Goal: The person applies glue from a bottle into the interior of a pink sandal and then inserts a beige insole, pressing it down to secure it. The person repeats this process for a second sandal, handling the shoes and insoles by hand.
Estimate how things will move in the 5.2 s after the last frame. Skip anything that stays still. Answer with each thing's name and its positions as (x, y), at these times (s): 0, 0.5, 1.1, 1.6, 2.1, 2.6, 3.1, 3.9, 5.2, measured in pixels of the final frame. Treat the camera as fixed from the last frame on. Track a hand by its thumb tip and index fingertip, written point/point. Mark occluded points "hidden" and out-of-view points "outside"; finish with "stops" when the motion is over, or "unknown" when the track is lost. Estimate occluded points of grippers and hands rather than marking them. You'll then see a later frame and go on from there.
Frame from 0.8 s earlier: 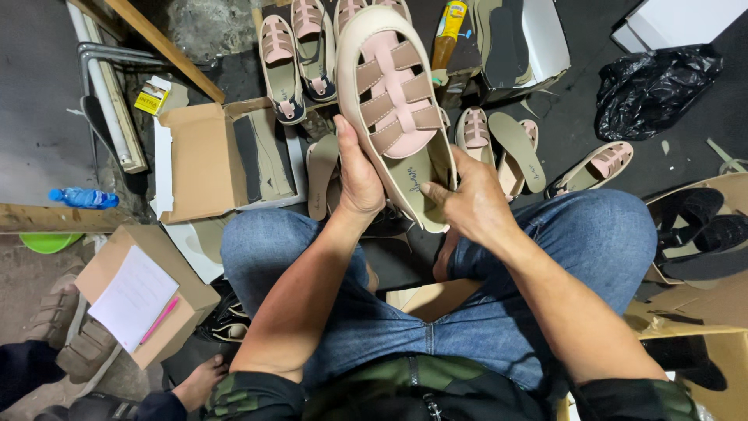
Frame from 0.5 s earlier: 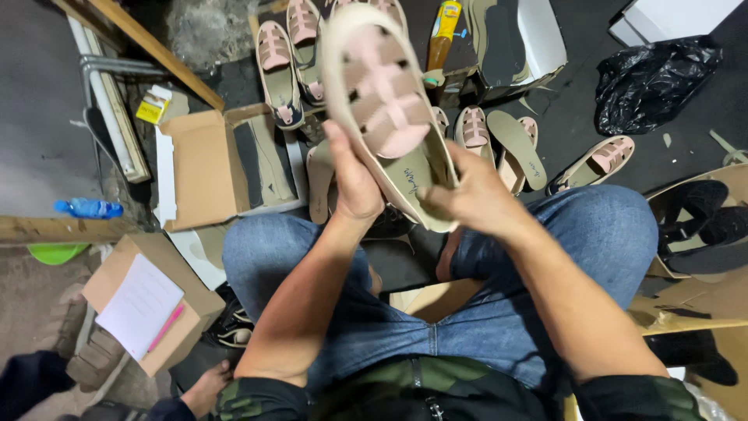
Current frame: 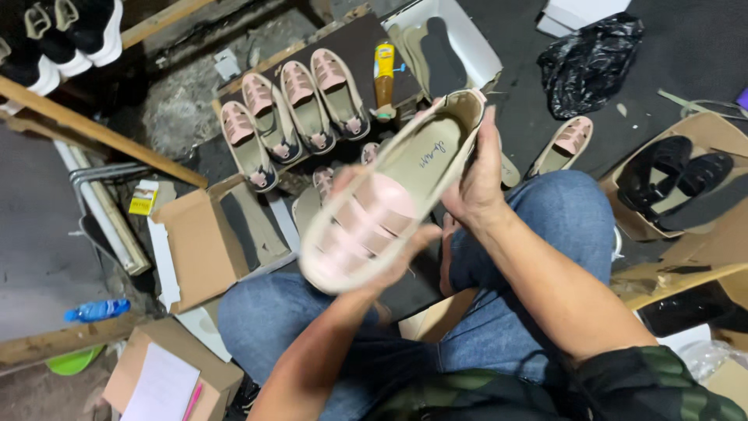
pink and beige sandal: (394, 191) (445, 229) (431, 235) (448, 230) (452, 195) (435, 235) (454, 208) (381, 179) (369, 133)
left hand: (402, 213)/(404, 203) (453, 238)/(455, 202) (434, 211)/(434, 175) (458, 239)/(458, 221) (503, 261)/(463, 194) (488, 237)/(449, 181) (500, 293)/(470, 249) (346, 197)/(364, 177) (389, 175)/(388, 126)
right hand: (488, 114)/(439, 105) (454, 119)/(408, 140) (434, 134)/(405, 144) (457, 124)/(423, 135) (462, 114)/(438, 131) (440, 134)/(419, 154) (486, 110)/(454, 129) (471, 177)/(422, 162) (425, 188)/(402, 153)

